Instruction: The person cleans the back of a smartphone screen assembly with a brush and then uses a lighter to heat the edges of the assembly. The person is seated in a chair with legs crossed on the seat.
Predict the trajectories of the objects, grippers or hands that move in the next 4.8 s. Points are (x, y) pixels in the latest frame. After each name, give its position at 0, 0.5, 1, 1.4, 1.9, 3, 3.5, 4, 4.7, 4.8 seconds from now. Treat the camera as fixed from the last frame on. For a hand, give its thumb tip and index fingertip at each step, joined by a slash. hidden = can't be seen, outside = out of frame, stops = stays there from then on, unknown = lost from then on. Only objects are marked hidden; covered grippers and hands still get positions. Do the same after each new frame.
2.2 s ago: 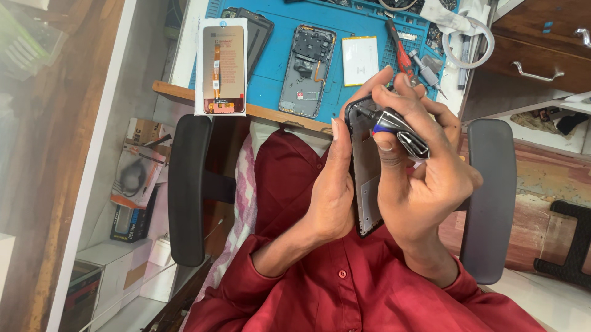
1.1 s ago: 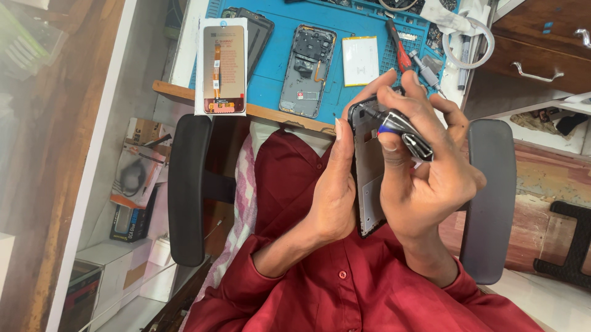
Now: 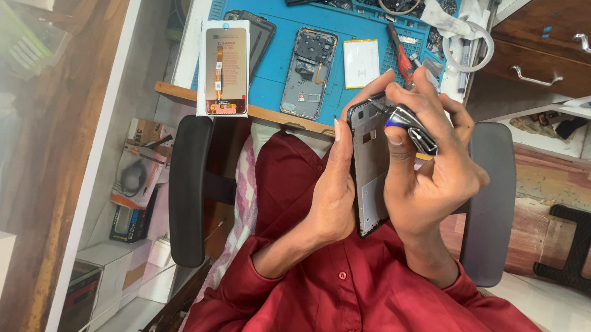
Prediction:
black glue tube with blue band: (408, 126) (406, 128) (406, 128) (407, 127) (411, 124) (409, 124) (416, 118) (412, 119) (414, 119) (417, 117)
left hand: (331, 121)/(379, 86) (333, 118)/(381, 85) (335, 119)/(380, 87) (331, 120)/(380, 86) (330, 119)/(380, 84) (333, 119)/(374, 87) (330, 124)/(369, 97) (326, 125)/(367, 102) stops
right hand: (388, 122)/(404, 93) (384, 123)/(403, 92) (384, 125)/(403, 93) (385, 122)/(403, 93) (391, 117)/(411, 90) (388, 122)/(408, 90) (398, 115)/(416, 88) (393, 115)/(410, 86) (397, 113)/(415, 86) (399, 113)/(417, 86)

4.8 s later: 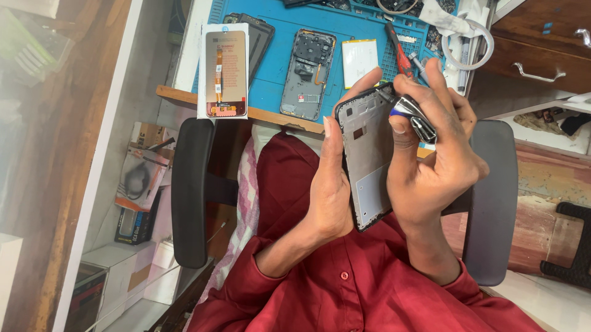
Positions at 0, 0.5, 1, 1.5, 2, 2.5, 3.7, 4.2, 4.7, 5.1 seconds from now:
left hand: (322, 128)/(366, 104) (322, 129)/(364, 106) (321, 129)/(361, 106) (319, 123)/(359, 97) (319, 124)/(361, 94) (320, 119)/(362, 82) (319, 122)/(359, 87) (318, 121)/(359, 86) (318, 122)/(359, 85) (313, 117)/(362, 80)
right hand: (392, 113)/(411, 86) (396, 111)/(414, 84) (401, 108)/(415, 82) (395, 101)/(411, 82) (397, 99)/(411, 76) (395, 101)/(409, 82) (404, 99)/(417, 82) (401, 101)/(418, 81) (401, 100)/(418, 79) (404, 111)/(419, 90)

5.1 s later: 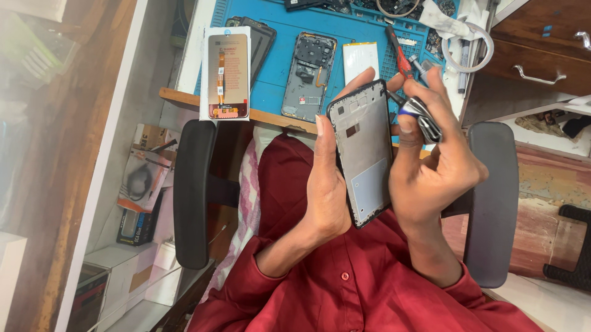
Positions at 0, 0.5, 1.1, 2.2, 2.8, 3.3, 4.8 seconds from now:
grey phone frame with black rim: (364, 152) (353, 133) (390, 161) (369, 130) stops
black glue tube with blue band: (417, 116) (418, 114) (508, 92) (354, 156) (348, 156) (353, 151) (356, 144)
left hand: (314, 117)/(362, 82) (335, 179)/(292, 92) (289, 110)/(363, 76) (327, 109)/(367, 71) (329, 107)/(366, 73) (327, 111)/(365, 75) (326, 109)/(362, 79)
right hand: (404, 111)/(419, 91) (443, 121)/(417, 96) (535, 110)/(510, 80) (336, 156)/(348, 121) (333, 157)/(342, 126) (338, 147)/(349, 118) (339, 145)/(347, 119)

